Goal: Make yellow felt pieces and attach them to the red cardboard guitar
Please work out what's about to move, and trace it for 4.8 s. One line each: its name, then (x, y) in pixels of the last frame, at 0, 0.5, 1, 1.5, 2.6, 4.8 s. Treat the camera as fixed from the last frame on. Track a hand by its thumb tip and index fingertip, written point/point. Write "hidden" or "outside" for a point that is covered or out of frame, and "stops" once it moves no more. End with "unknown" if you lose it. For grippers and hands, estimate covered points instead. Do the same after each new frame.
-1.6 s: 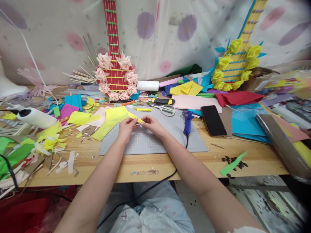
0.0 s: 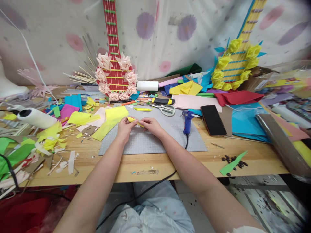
narrow folded yellow felt strip: (134, 120) (137, 120) (136, 121) (135, 121) (140, 109) (140, 109)
white thread spool: (37, 118) (37, 118) (37, 118) (37, 118) (37, 118) (86, 86)
left hand: (139, 121)/(133, 118) (134, 117)/(131, 116) (129, 116)/(126, 114) (128, 117)/(123, 112) (132, 110)/(126, 107) (94, 96)/(85, 89)
right hand: (138, 121)/(138, 125) (141, 121)/(142, 123) (142, 122)/(144, 124) (141, 123)/(145, 124) (150, 114)/(153, 116) (148, 118)/(149, 119)

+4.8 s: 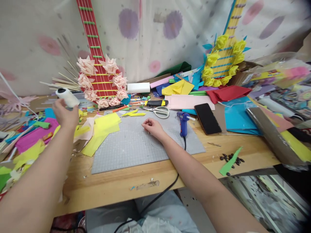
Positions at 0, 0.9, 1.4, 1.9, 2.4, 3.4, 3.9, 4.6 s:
wide yellow felt piece: (106, 127) (133, 132) stops
left hand: (80, 107)/(68, 100) (128, 135)/(129, 125) (127, 135)/(128, 131) (127, 134)/(127, 133) (124, 131)/(119, 125) (123, 130)/(113, 123) (123, 131)/(122, 129) (131, 132)/(125, 131)
right hand: (142, 125)/(144, 125) (137, 138)/(136, 125) (140, 130)/(138, 127) (140, 130)/(139, 126) (139, 127)/(139, 122) (141, 127)/(141, 123) (141, 127)/(139, 126) (133, 131)/(140, 126)

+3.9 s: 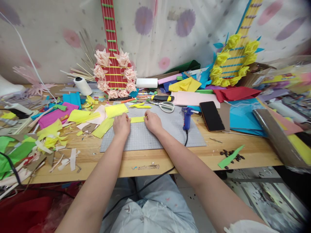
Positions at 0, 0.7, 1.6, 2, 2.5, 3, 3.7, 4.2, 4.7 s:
left hand: (130, 119)/(128, 118) (136, 121)/(131, 119) (131, 120)/(129, 113) (130, 121)/(131, 114) (138, 125)/(140, 116) (136, 126)/(140, 124) (137, 125)/(138, 124) (139, 122)/(138, 124) (139, 122)/(137, 124)
right hand: (146, 118)/(144, 116) (139, 120)/(145, 117) (148, 119)/(145, 115) (148, 117)/(146, 110) (144, 119)/(141, 118) (146, 122)/(142, 123) (143, 121)/(145, 123) stops

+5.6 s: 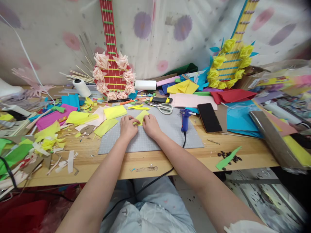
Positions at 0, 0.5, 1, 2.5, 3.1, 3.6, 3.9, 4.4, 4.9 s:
left hand: (136, 124)/(139, 123) (135, 125)/(139, 123) (135, 122)/(139, 116) (134, 124)/(138, 118) (136, 121)/(136, 116) (137, 121)/(136, 116) (137, 121)/(138, 121) (137, 122)/(137, 121) (133, 121)/(135, 120)
right hand: (144, 122)/(144, 120) (146, 122)/(144, 117) (148, 119)/(147, 114) (146, 123)/(140, 116) (141, 123)/(140, 118) stops

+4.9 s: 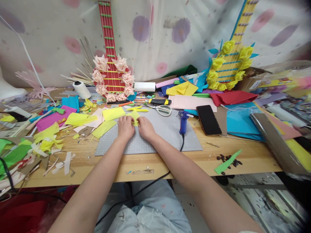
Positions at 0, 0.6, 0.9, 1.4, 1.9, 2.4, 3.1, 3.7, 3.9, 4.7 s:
wide yellow felt piece: (135, 117) (134, 119) (135, 119) (140, 119) (142, 116) (141, 118) (139, 119) stops
left hand: (131, 123)/(133, 121) (119, 121)/(128, 116) (121, 127)/(126, 128) (136, 130)/(140, 126) (132, 121)/(134, 118) (137, 118)/(138, 114) (133, 127)/(136, 125) (134, 126)/(135, 125) (135, 123)/(135, 125) (135, 123)/(134, 125)
right hand: (140, 124)/(136, 121) (145, 122)/(144, 112) (151, 121)/(151, 112) (154, 119)/(154, 110) (140, 127)/(138, 118) (143, 124)/(140, 115) (144, 123)/(140, 125) (141, 122)/(141, 123) stops

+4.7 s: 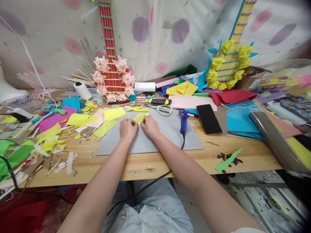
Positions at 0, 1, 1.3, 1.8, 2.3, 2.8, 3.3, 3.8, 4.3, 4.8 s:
left hand: (136, 123)/(135, 125) (136, 123)/(138, 123) (133, 120)/(134, 114) (133, 123)/(133, 117) (132, 125)/(135, 121) (135, 123)/(137, 124) stops
right hand: (142, 122)/(143, 122) (145, 122)/(143, 120) (145, 122)/(142, 121) (153, 120)/(150, 114) (144, 127)/(138, 121) (146, 124)/(139, 118) (141, 124)/(140, 117) (143, 124)/(140, 119) stops

